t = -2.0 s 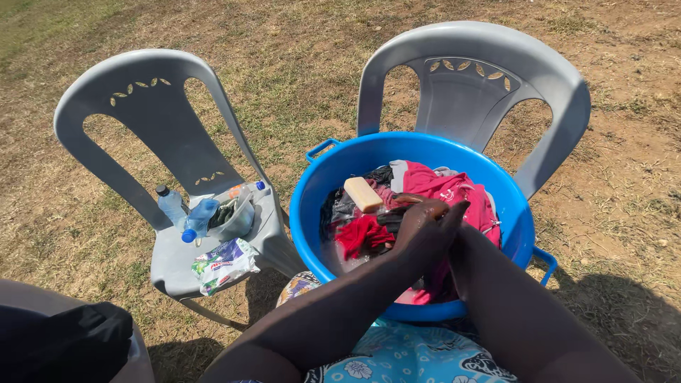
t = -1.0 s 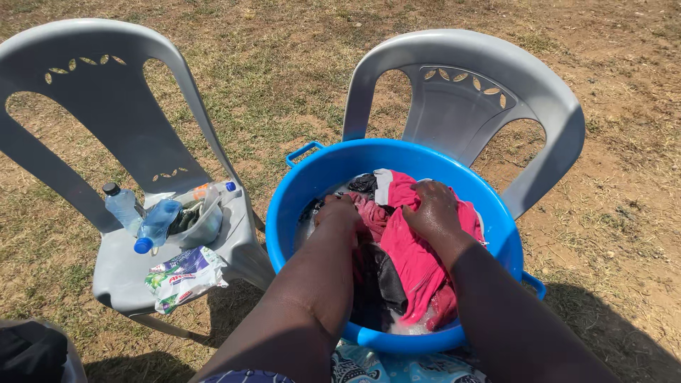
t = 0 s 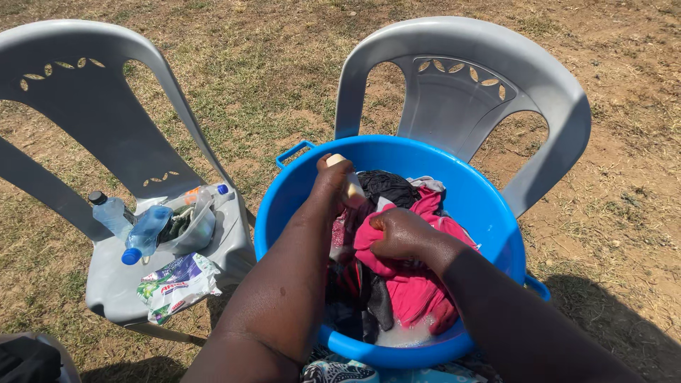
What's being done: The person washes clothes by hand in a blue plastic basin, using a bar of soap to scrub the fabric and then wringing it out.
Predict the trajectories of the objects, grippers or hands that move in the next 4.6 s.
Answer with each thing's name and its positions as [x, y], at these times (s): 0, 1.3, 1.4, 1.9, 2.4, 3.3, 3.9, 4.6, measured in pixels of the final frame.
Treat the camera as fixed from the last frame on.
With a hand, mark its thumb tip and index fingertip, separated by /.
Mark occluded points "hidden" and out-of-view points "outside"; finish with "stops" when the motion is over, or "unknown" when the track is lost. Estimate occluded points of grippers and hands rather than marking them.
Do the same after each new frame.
cream bar of soap: [347, 181] [342, 187] [338, 181] [378, 216] [357, 189] [391, 228] [404, 304] [404, 304]
pink shirt with white print: [413, 266] [416, 280] stops
dark grey ribbed garment: [385, 188] [364, 186] [359, 221] [376, 271] stops
small black garment: hidden hidden [391, 187] [391, 187] [390, 184] [404, 231] [435, 224] [409, 239]
left hand: [353, 167]/[332, 158] [362, 184]/[347, 179] [360, 183]/[343, 178] [378, 237]/[371, 200] [371, 189]/[351, 178] [394, 202]/[382, 197] [437, 239]/[428, 217] [376, 180]/[369, 188]
right hand: [380, 248]/[387, 238] [368, 219]/[376, 208] [364, 265]/[363, 251] [414, 208]/[420, 186] [400, 174]/[399, 169] [413, 209]/[394, 212] [455, 193]/[429, 188] [436, 204]/[429, 201]

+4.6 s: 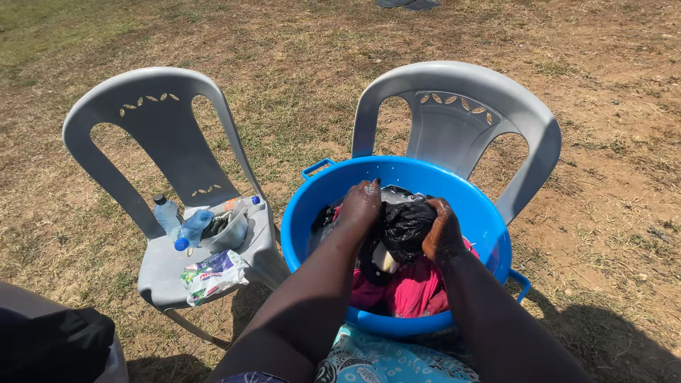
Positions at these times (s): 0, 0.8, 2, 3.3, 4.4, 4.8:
small black garment: [404, 226] [372, 209] [403, 203] [416, 211] [433, 243] [439, 239]
left hand: [380, 180]/[374, 188] [362, 171]/[363, 169] [359, 175]/[365, 178] [414, 220]/[419, 207] [439, 235]/[437, 222] [441, 236]/[433, 235]
right hand: [429, 200]/[424, 198] [407, 223]/[410, 221] [457, 199]/[464, 194] [411, 197]/[388, 215] [420, 197]/[416, 195] [434, 187]/[428, 193]

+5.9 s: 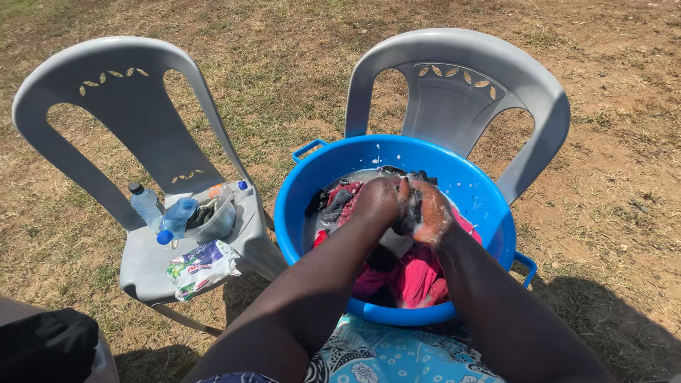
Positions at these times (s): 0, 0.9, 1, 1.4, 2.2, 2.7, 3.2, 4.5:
small black garment: [408, 213] [421, 204] [424, 200] [413, 193] [371, 199] [431, 200] [413, 212] [390, 216]
left hand: [417, 185]/[413, 190] [405, 208]/[401, 196] [403, 206]/[401, 201] [376, 165]/[377, 172] [335, 153]/[339, 155] [383, 214]/[380, 199] [434, 203]/[427, 201] [393, 219]/[388, 208]
right hand: [414, 184]/[404, 184] [452, 171]/[436, 170] [452, 168]/[435, 169] [467, 170]/[467, 172] [384, 224]/[396, 219] [502, 176]/[483, 175] [418, 185]/[405, 188] [398, 210]/[399, 210]

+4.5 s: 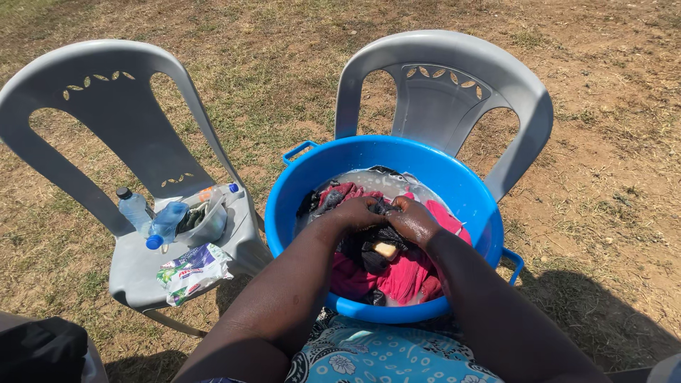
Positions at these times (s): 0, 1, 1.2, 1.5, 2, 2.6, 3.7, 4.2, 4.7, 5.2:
cream bar of soap: [384, 250] [384, 250] [384, 250] [384, 250] [384, 250] [384, 250] [398, 227] [410, 242] stops
small black garment: [383, 218] [383, 217] [392, 218] [433, 240] [396, 213] [401, 218] [378, 194] [376, 189] [398, 202] [396, 222]
left hand: [386, 220]/[381, 210] [383, 221]/[381, 211] [386, 198]/[381, 189] [447, 236]/[437, 231] [383, 191]/[386, 193] [398, 182]/[393, 183] [369, 203]/[363, 188] [371, 183]/[370, 183] [386, 184]/[384, 182] [403, 201]/[402, 189]
right hand: [391, 212]/[392, 212] [390, 213]/[391, 212] [403, 193]/[398, 191] [410, 182]/[397, 182] [420, 186]/[407, 182] [413, 189]/[401, 190] [383, 217]/[385, 217] [400, 185]/[375, 213] [410, 185]/[392, 186] [410, 197]/[381, 202]

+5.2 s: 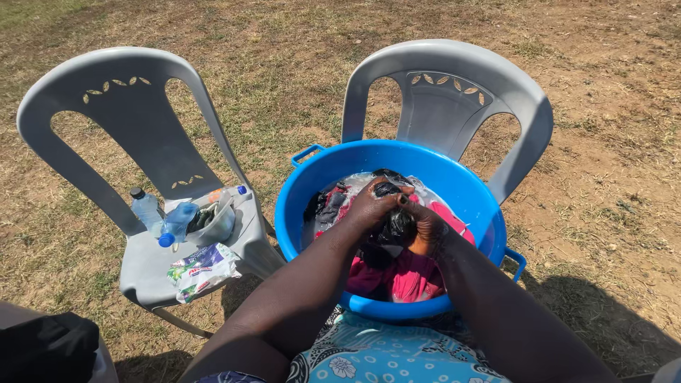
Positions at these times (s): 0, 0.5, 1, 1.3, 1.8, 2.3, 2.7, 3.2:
small black garment: [396, 218] [387, 241] [389, 227] [387, 215] [432, 204] outside outside hidden
left hand: [403, 200]/[402, 188] [400, 191]/[408, 183] [398, 191]/[399, 189] [385, 182]/[383, 190] [419, 204]/[413, 181] [627, 310]/[640, 277] [592, 319]/[601, 304] [460, 253]/[466, 238]
right hand: [409, 194]/[382, 200] [376, 234]/[371, 230] [373, 235]/[367, 228] [380, 222]/[380, 207] [432, 213]/[440, 200] outside outside [502, 275]/[508, 260]

